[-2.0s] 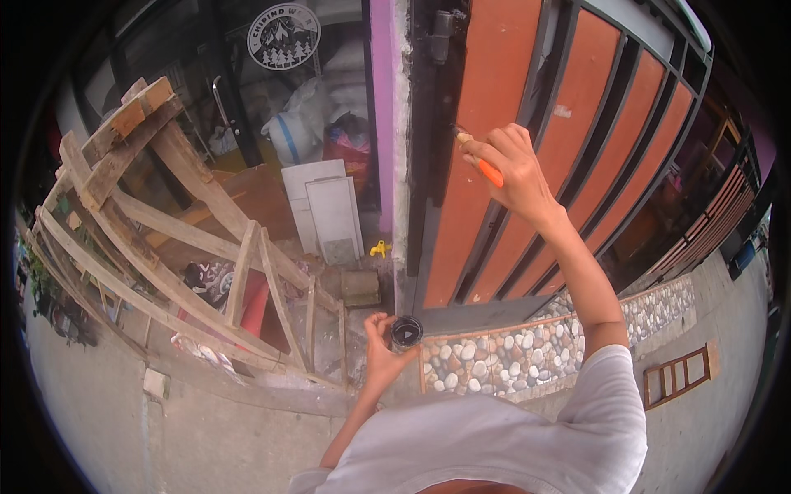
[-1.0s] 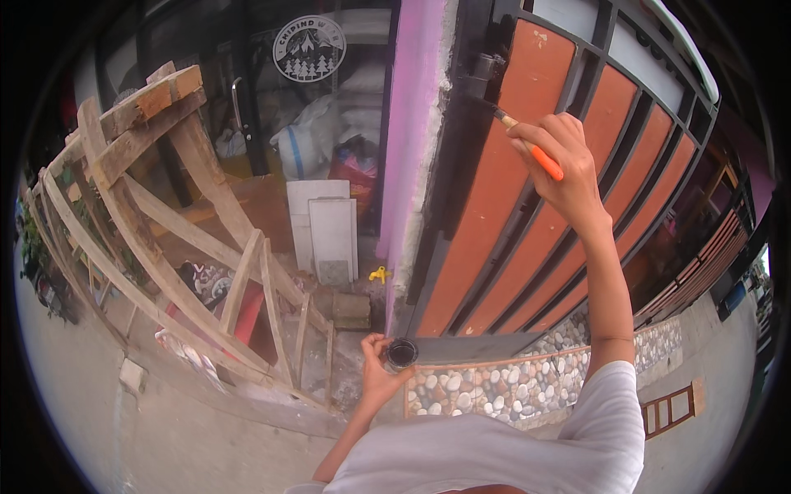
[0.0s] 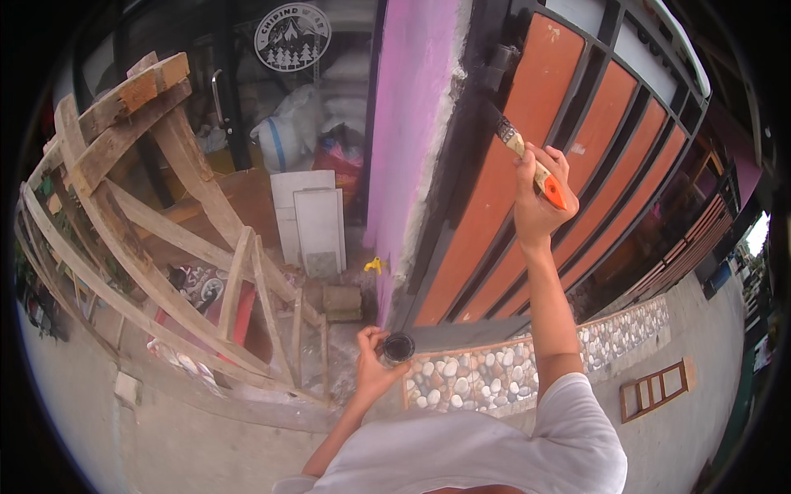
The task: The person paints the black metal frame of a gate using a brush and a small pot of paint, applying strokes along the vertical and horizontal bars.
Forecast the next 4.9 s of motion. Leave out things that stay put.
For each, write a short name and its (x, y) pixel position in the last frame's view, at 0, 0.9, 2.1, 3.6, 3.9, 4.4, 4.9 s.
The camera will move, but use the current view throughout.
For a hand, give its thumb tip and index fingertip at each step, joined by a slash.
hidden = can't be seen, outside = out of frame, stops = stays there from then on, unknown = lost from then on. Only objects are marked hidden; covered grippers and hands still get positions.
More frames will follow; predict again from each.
paintbrush with orange-tipped handle: (523, 152) (537, 135) (528, 125) (515, 94) (512, 85) (533, 87) (530, 43)
small pot of black paint: (397, 348) (380, 350) (381, 347) (376, 346) (374, 346) (375, 344) (382, 343)
left hand: (411, 361)/(377, 329) (394, 366)/(362, 331) (395, 362)/(362, 328) stops
right hand: (522, 150)/(526, 145) (541, 128)/(540, 124) (522, 113)/(524, 112) (503, 74)/(513, 80) (503, 68)/(513, 73) (532, 72)/(543, 76) (505, 28)/(525, 33)

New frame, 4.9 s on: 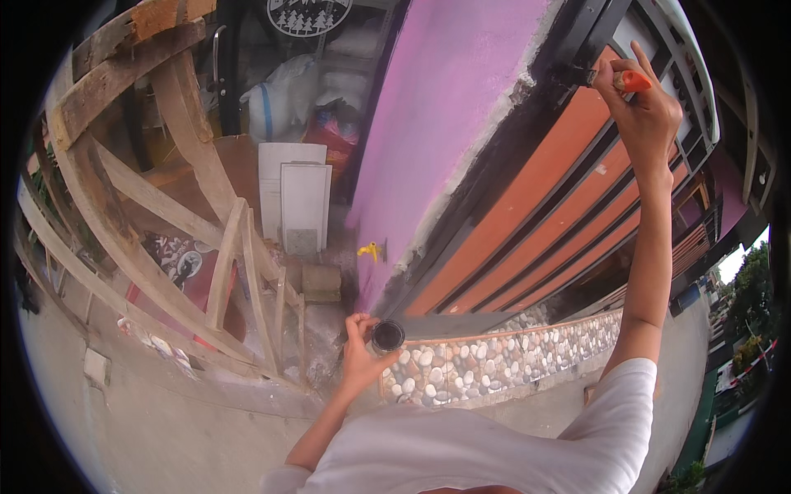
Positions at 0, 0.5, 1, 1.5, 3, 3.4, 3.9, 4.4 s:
paintbrush with orange-tipped handle: (612, 79) (570, 26) (546, 12) (543, 17) (622, 115) (601, 124) (591, 139) (596, 138)
small pot of black paint: (387, 336) (387, 338) (382, 340) (386, 340) (380, 335) (381, 339) (369, 337) (371, 341)
right hand: (595, 58)/(608, 67) (553, 25)/(581, 40) (546, 20)/(567, 29) (534, 17)/(562, 29) (633, 109)/(626, 107) (596, 111)/(605, 116) (585, 123)/(594, 127) (581, 129)/(590, 133)

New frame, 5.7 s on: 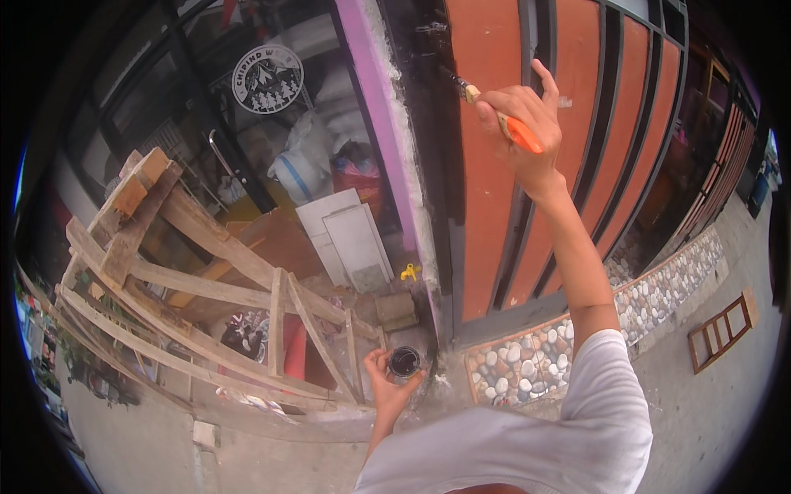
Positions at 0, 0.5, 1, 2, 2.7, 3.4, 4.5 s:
paintbrush with orange-tipped handle: (488, 109) (473, 105) (516, 42) outside outside stops
small pot of black paint: (404, 362) (403, 362) (411, 357) (415, 350) stops
left hand: (424, 373)/(383, 350) (424, 370)/(383, 350) (430, 366)/(389, 344) (435, 359)/(395, 337) stops
right hand: (481, 97)/(487, 98) (468, 112)/(463, 94) (498, 44)/(500, 29) outside outside outside outside

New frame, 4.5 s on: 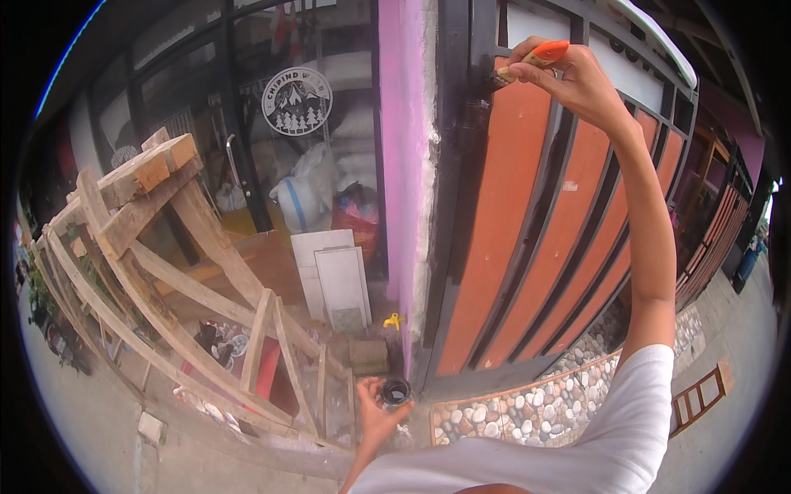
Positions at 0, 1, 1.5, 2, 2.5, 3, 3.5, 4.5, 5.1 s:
paintbrush with orange-tipped handle: (523, 65) outside (511, 19) outside (523, 23) (519, 47) (535, 42) (530, 9) (536, 31)
small pot of black paint: (395, 393) (404, 384) (400, 385) (400, 389) (401, 386) (402, 387) (403, 388) (417, 384) (413, 383)
left hand: (412, 402)/(376, 379) (424, 396)/(388, 372) (420, 396)/(383, 373) (418, 398)/(382, 376) (419, 397)/(382, 373) (421, 397)/(384, 374) (422, 398)/(385, 376) (435, 393)/(396, 373) (432, 391)/(394, 371)
right hand: (513, 65)/(516, 58) outside (507, 28)/(502, 11) (498, 6)/outside (508, 27)/(510, 18) (506, 53)/(509, 41) (520, 42)/(523, 37) (519, 10)/(520, 2) (524, 35)/(527, 22)

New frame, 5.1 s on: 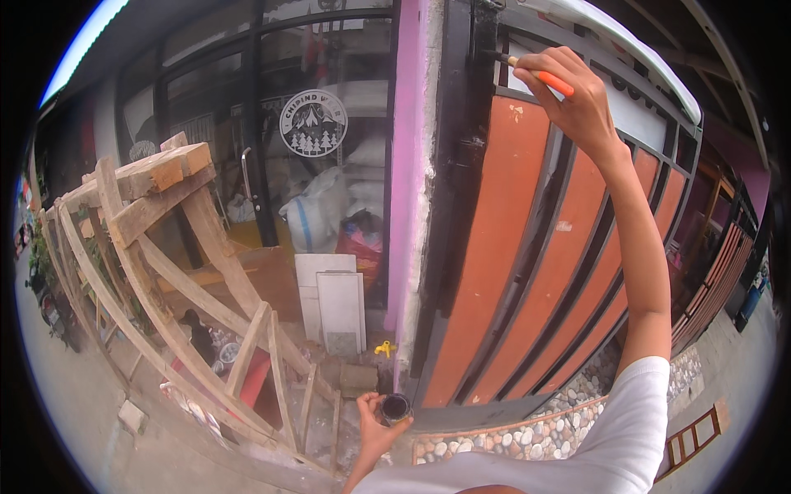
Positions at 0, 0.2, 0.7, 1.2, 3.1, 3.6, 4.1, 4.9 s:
paintbrush with orange-tipped handle: (529, 70) (524, 40) (545, 42) (543, 44) (517, 167) (500, 257) (446, 407) (414, 406)
small pot of black paint: (394, 409) (400, 405) (401, 407) (400, 410) (374, 428) (366, 435) (390, 437) (385, 430)
left hand: (412, 419)/(377, 395) (416, 418)/(381, 393) (418, 418)/(383, 393) (417, 421)/(382, 396) (391, 441)/(357, 412) (384, 449)/(352, 418) (400, 450)/(370, 414) (398, 445)/(363, 408)
right hand: (518, 75)/(520, 62) (516, 50)/(517, 36) (530, 50)/(531, 42) (529, 52)/(531, 43) (511, 179)/(518, 171) (493, 260)/(500, 255) (428, 405)/(439, 406) (396, 407)/(407, 407)

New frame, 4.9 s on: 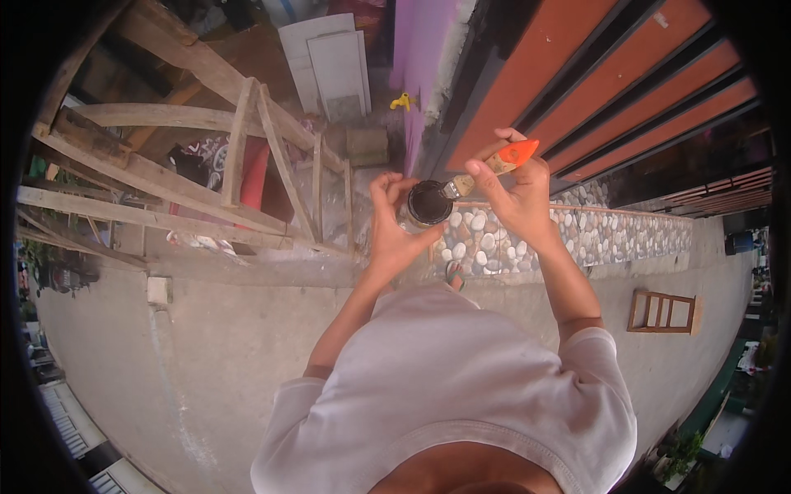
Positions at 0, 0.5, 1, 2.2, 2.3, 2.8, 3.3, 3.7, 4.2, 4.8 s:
paintbrush with orange-tipped handle: (484, 170) (487, 151) hidden hidden hidden hidden hidden hidden hidden hidden
small pot of black paint: (429, 204) (411, 180) (443, 104) (442, 77) (441, 79) (440, 83) (441, 86) (441, 88) (444, 99) (433, 95)
left hand: (444, 224)/(399, 175) (434, 199)/(386, 151) (468, 125)/(410, 75) (468, 91)/(408, 56) (468, 92)/(409, 58) (466, 97)/(410, 62) (466, 104)/(413, 65) (466, 105)/(413, 70) (466, 116)/(415, 79) (455, 109)/(406, 78)
right hand: (461, 170)/(472, 170) (518, 124)/(498, 138) unknown

